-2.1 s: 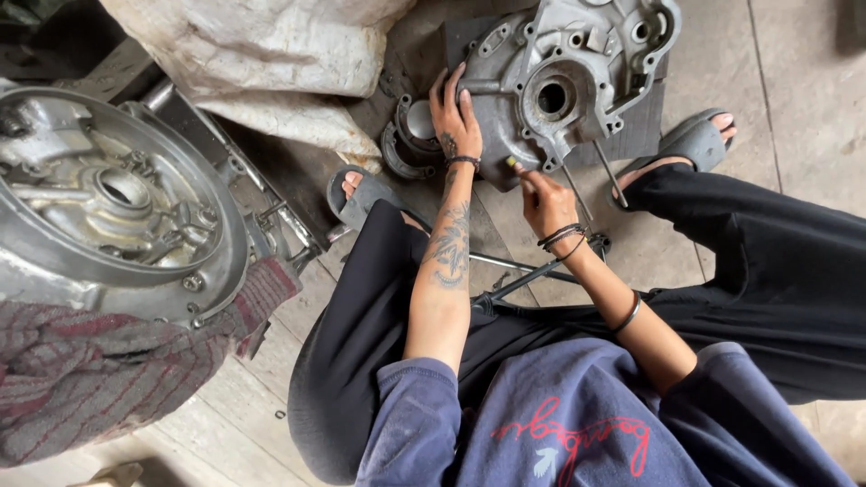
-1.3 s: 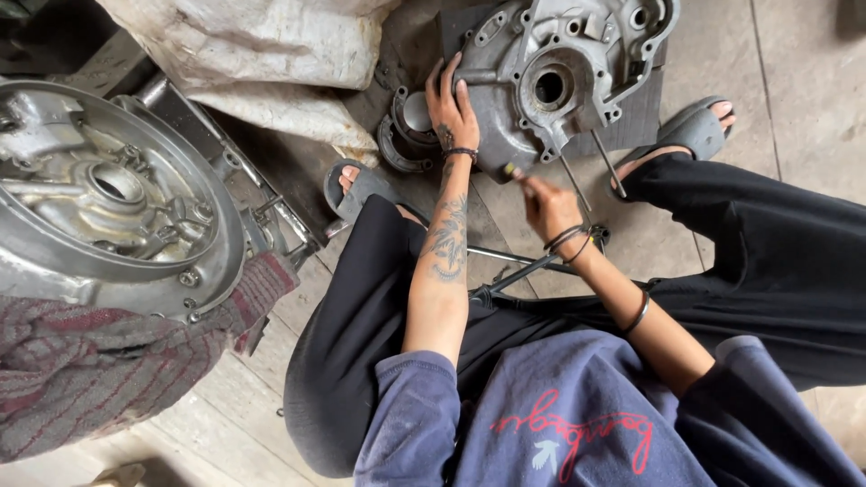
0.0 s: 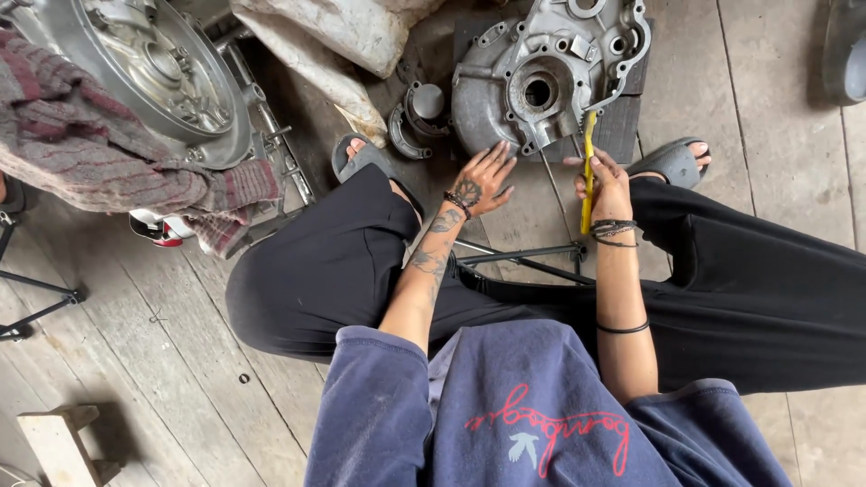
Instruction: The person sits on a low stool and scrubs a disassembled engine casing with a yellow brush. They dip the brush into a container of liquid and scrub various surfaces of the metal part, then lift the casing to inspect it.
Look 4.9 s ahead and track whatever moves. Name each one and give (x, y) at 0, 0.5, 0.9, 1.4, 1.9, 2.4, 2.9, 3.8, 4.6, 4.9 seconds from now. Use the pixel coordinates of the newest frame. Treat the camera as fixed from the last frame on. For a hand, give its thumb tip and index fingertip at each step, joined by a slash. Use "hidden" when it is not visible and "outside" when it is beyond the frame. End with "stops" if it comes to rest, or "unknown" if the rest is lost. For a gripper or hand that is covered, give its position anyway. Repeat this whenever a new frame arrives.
yellow brush: (589, 173) (560, 186) (553, 180) (552, 175) (562, 179) (552, 150) (552, 158) (561, 178) (555, 147) (560, 144)
left hand: (515, 190)/(516, 160) (472, 114)/(438, 101) (473, 114)/(451, 102) stops
right hand: (593, 159)/(583, 146) (549, 170)/(559, 182) (540, 157)/(554, 170) (538, 153)/(548, 166) (539, 161)/(554, 170) (525, 134)/(541, 140) (525, 139)/(539, 147) (539, 160)/(552, 170) (532, 124)/(545, 137) (530, 125)/(546, 136)

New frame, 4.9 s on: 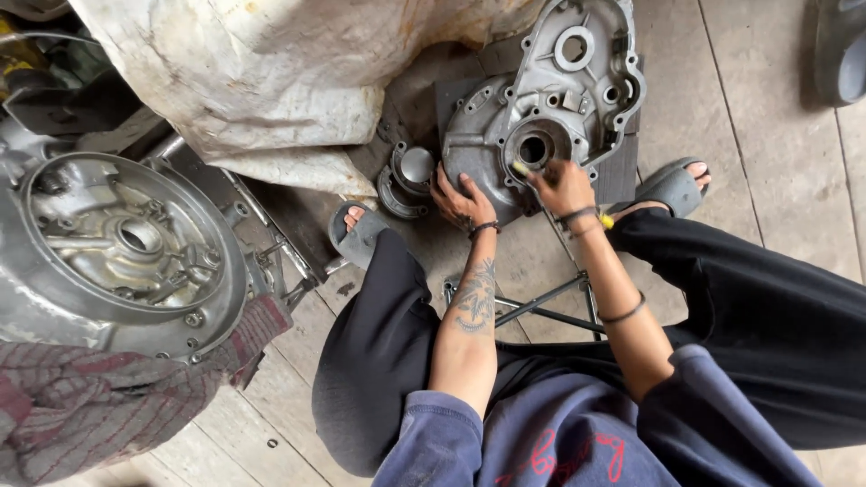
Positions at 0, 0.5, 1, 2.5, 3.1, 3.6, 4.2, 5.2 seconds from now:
yellow brush: (559, 192) (552, 173) (539, 172) (602, 62) (625, 41) (596, 44) (587, 38) (624, 34)
right hand: (526, 176)/(543, 183) (523, 152)/(536, 154) (534, 172)/(542, 144) (573, 56)/(587, 49) (616, 49)/(623, 41) (579, 68)/(592, 44) (571, 61)/(582, 45) (604, 50)/(624, 31)

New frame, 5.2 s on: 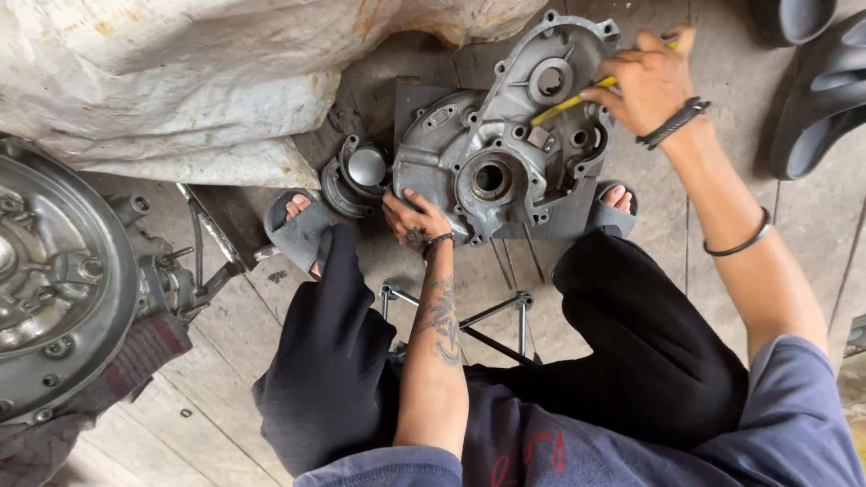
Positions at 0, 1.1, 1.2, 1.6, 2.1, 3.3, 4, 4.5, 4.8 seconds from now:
yellow brush: (601, 85) (571, 78) (570, 83) (558, 71) (553, 131) (586, 193) (566, 165) (573, 176) (566, 163)
right hand: (578, 96)/(602, 81) (550, 101)/(576, 77) (547, 108)/(567, 85) (544, 93)/(551, 59) (549, 137)/(550, 125) (579, 196)/(581, 182) (556, 167)/(555, 156) (565, 179)/(562, 162) (554, 167)/(553, 151)

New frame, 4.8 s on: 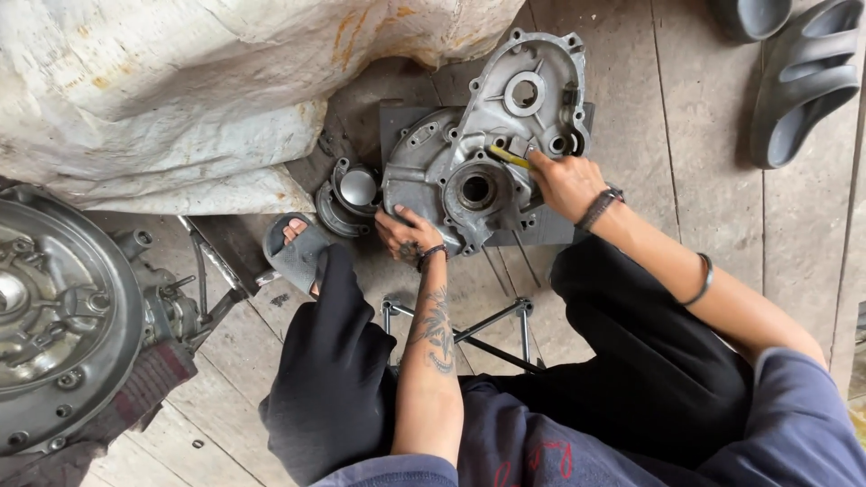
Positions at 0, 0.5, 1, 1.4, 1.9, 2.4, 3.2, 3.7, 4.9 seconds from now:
yellow brush: (547, 172) (592, 156) (594, 127) (586, 128) (585, 122) (583, 129) (559, 170) (571, 204) (567, 180)
right hand: (536, 176)/(533, 161) (576, 165)/(577, 153) (571, 146)/(569, 126) (560, 154)/(563, 134) (557, 152)/(562, 131) (554, 152)/(561, 126) (534, 173)/(543, 161) (551, 199)/(563, 194) (546, 180)/(552, 166)

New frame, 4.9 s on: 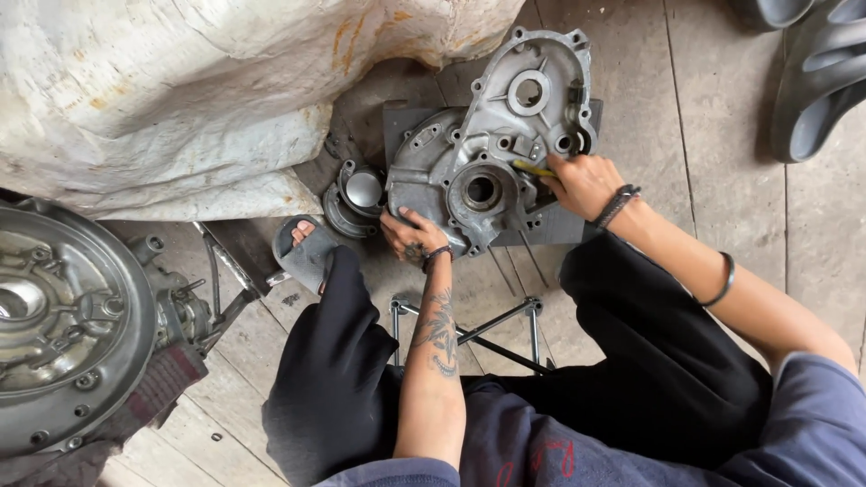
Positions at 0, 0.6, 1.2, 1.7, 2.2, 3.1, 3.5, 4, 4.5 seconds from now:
yellow brush: (570, 180) (573, 139) (573, 153) (577, 143) (542, 88) (535, 99) (566, 95) (576, 87) (591, 88)
right hand: (548, 180)/(554, 166) (560, 144)/(567, 135) (564, 155)/(567, 145) (564, 146)/(567, 137) (523, 121)/(543, 117) (510, 132)/(517, 111) (530, 121)/(549, 101) (538, 109)/(551, 83) (555, 110)/(571, 89)

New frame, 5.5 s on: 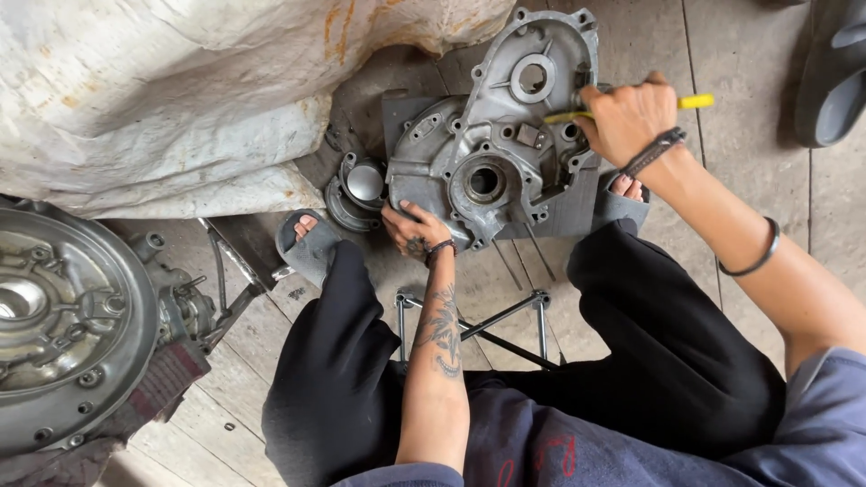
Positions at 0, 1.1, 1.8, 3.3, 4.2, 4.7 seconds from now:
yellow brush: (624, 110) (567, 117) (569, 100) (547, 158) (602, 112) (539, 123)
right hand: (573, 114)/(600, 110) (555, 128)/(563, 97) (555, 113)/(562, 85) (541, 164)/(543, 140) (594, 101)/(567, 104) (530, 120)/(518, 114)

